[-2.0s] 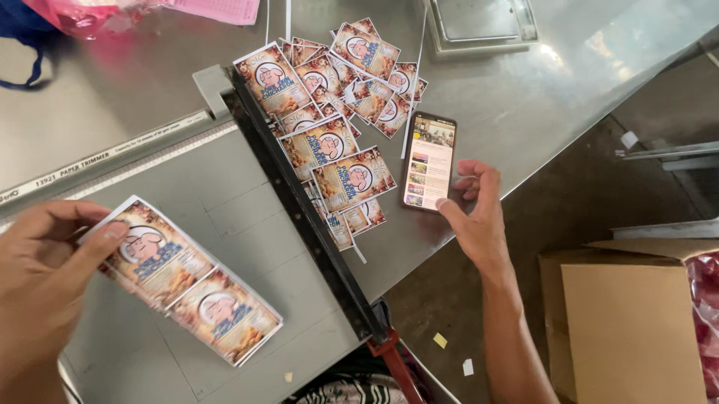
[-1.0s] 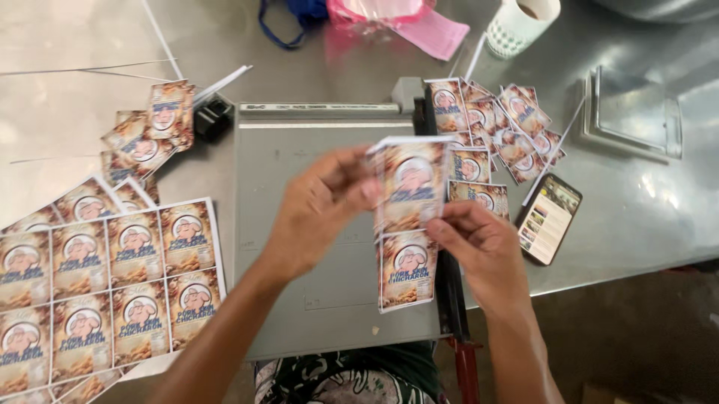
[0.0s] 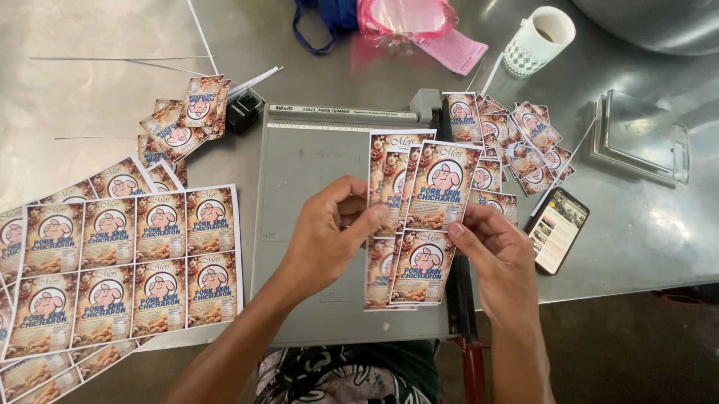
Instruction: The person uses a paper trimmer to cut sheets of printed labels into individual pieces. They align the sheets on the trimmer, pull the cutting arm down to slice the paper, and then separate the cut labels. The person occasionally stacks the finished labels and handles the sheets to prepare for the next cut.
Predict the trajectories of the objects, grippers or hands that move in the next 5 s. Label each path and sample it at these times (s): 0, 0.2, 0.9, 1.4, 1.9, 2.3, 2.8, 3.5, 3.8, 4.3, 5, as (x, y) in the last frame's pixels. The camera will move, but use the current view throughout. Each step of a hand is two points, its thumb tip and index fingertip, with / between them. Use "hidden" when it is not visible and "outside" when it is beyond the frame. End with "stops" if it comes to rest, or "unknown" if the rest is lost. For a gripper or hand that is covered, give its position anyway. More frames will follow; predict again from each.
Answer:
trimmer cutting arm with red handle: (463, 275) (463, 275) (463, 275) (463, 275) (463, 275) (463, 275) (463, 275) (460, 263) (506, 244) stops
two-label printed strips: (433, 227) (439, 224) (440, 233) (441, 237) (439, 236) (437, 238) (446, 223) (401, 188) (400, 191) (431, 197) (425, 261)
two-label printed strips: (384, 230) (348, 205) (316, 192) stops
left hand: (382, 211)/(380, 204) (332, 183)/(329, 175) (409, 257)/(404, 221) (409, 259)/(406, 224) (407, 260)/(407, 225) (404, 259)/(404, 226) (398, 239)/(401, 224) (378, 176)/(383, 170) (377, 179)/(384, 172) (412, 176)/(425, 180) (423, 212)/(422, 217)
right hand: (454, 229)/(453, 214) (461, 228)/(460, 218) (461, 237)/(467, 225) (458, 239)/(466, 226) (460, 240)/(467, 226) (458, 241)/(466, 228) (459, 237)/(465, 226) (457, 358)/(480, 311) outside/(576, 322) outside/(571, 314) (603, 389)/(560, 312)

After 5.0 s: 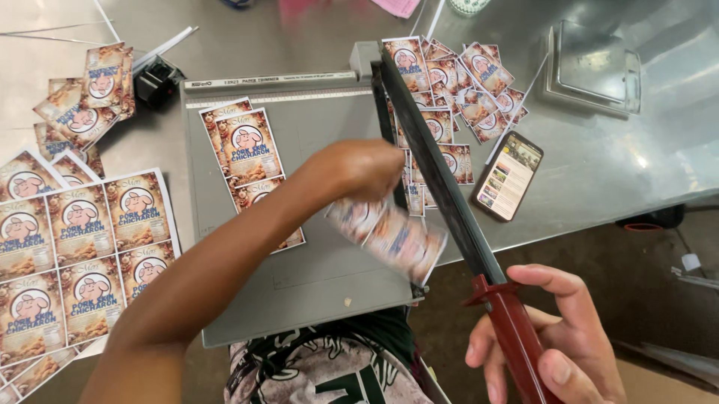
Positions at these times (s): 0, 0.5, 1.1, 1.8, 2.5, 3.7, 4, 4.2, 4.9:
trimmer cutting arm with red handle: (454, 204) (447, 214) (432, 219) (421, 221) (407, 228) (402, 263) stops
two-label printed strips: (382, 232) (394, 146) (389, 143) (390, 144) (399, 126) hidden hidden hidden hidden
two-label printed strips: (253, 177) (253, 177) (253, 177) (253, 177) (253, 177) (289, 186) (341, 210) (358, 205) (375, 197)
left hand: (373, 181)/(374, 187) (370, 127)/(375, 125) (365, 123)/(377, 123) (366, 125)/(372, 123) (401, 88)/(404, 74) (252, 165)/(236, 150) (312, 178)/(297, 162) (307, 182)/(314, 162) (323, 219)/(332, 187)
right hand: (551, 346)/(511, 269) (514, 345)/(499, 287) (474, 347)/(471, 306) (447, 336)/(449, 311) (430, 323)/(429, 310) (411, 147)/(415, 133) (377, 219)/(376, 206) (379, 214)/(376, 202) (386, 207)/(386, 190)

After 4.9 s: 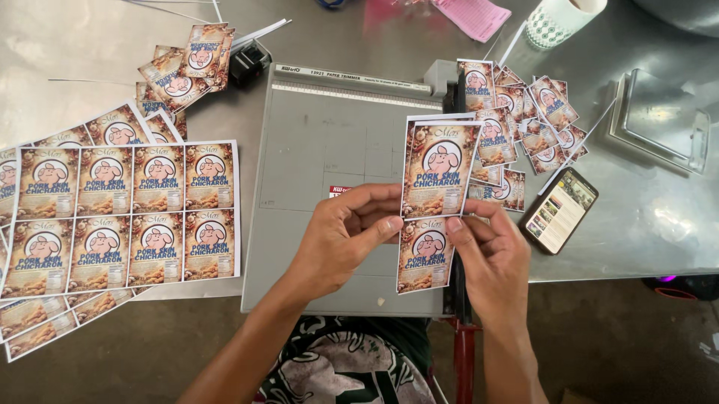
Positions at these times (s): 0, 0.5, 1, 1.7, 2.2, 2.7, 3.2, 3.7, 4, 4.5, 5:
trimmer cutting arm with red handle: (462, 275) (462, 275) (462, 275) (462, 275) (462, 275) (478, 238) (537, 225) (533, 231) (526, 231) (498, 238) (491, 239)
two-label printed strips: (436, 209) (438, 210) (439, 210) (412, 262) (416, 190) (405, 180) (433, 177) (456, 166) (454, 164) (454, 159) (452, 158)
left hand: (394, 220)/(407, 192) (399, 226)/(411, 194) (399, 227)/(412, 195) (408, 228)/(428, 183) (406, 172)/(408, 161) (393, 161)/(392, 152) (418, 155)/(425, 150) (434, 138)/(439, 138) (441, 132)/(443, 132) (436, 136)/(443, 132) (439, 140)/(450, 134)
right hand: (453, 221)/(454, 204) (453, 221)/(457, 204) (452, 222)/(457, 207) (428, 257)/(430, 241) (526, 266)/(535, 257) (492, 368)/(504, 325) (670, 401)/(594, 314) (618, 396)/(589, 318) (602, 399)/(579, 321) (542, 392)/(540, 331) (527, 392)/(528, 334)

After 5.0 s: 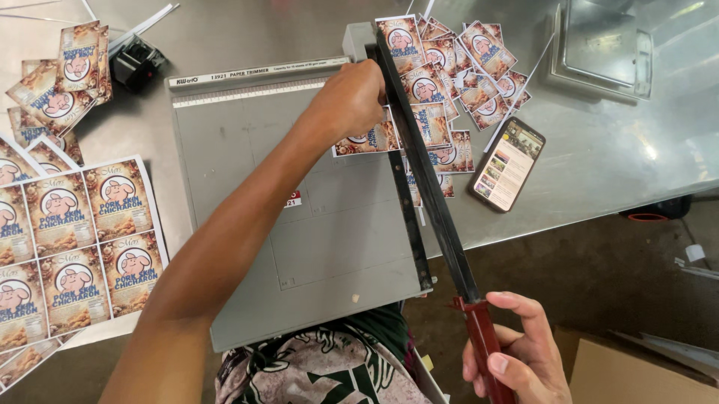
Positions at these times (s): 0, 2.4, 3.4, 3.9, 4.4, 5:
trimmer cutting arm with red handle: (439, 211) hidden (408, 227) stops
left hand: (371, 113)/(383, 104) outside (29, 276)/outside (359, 206)/(359, 174) (444, 173)/(454, 155) (464, 160)/(464, 141)

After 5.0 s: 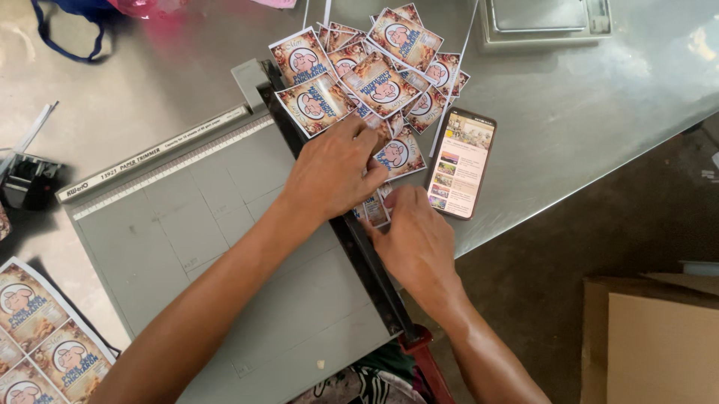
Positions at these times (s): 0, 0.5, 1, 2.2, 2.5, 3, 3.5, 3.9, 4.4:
bunch of printed label strips: (376, 208) (377, 204) (375, 204) (401, 191) (428, 208) (411, 220) (312, 217) (243, 211) (250, 217)
single cut label: hidden hidden hidden (433, 170) (477, 200) (488, 244) (399, 253) (383, 205) (383, 205)
bunch of cut labels: (316, 107) (316, 107) (316, 107) (341, 108) (351, 115) (337, 109) (337, 109) (337, 109) (329, 84)
left hand: (378, 165)/(374, 144) (376, 160)/(376, 140) (374, 156)/(367, 141) (362, 155)/(359, 144) (367, 156)/(363, 139) (384, 224)/(396, 212) (291, 231)/(290, 217) (230, 214)/(226, 192) (232, 218)/(232, 196)
right hand: (365, 221)/(393, 204) (370, 217)/(396, 203) (370, 216)/(392, 203) (418, 181)/(427, 175) (462, 209)/(462, 198) (479, 261)/(481, 235) (410, 230)/(406, 229) (372, 170)/(387, 134) (340, 116)/(351, 98)

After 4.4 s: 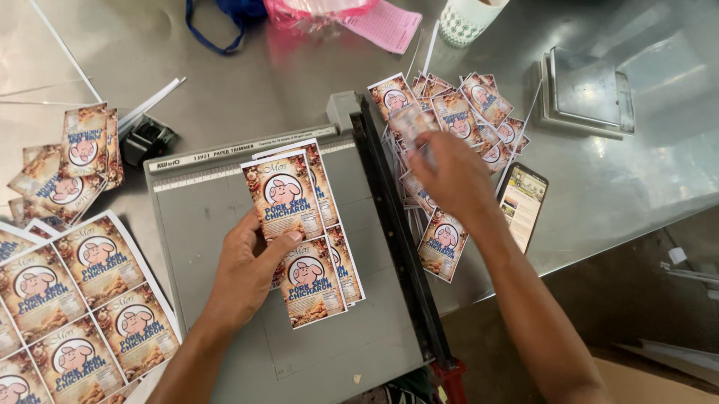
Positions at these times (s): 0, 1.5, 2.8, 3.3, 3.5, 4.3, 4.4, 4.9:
bunch of printed label strips: (303, 233) (306, 225) (321, 237) (320, 239) (320, 239) (323, 241) (323, 241) (338, 229)
bunch of cut labels: (413, 126) (444, 14) (418, 150) (445, 118) (452, 117) (416, 119) stops
left hand: (296, 233)/(297, 210) (301, 227)/(306, 214) (312, 225)/(305, 205) (312, 228)/(305, 209) (312, 227)/(305, 210) (316, 231)/(309, 213) (315, 232)/(308, 216) (324, 243)/(316, 219)
right hand: (413, 156)/(424, 141) outside (409, 166)/(430, 130) (464, 124)/(457, 126) (476, 122)/(466, 120) (421, 153)/(433, 129) (446, 139)/(452, 119) (377, 253)/(375, 223)

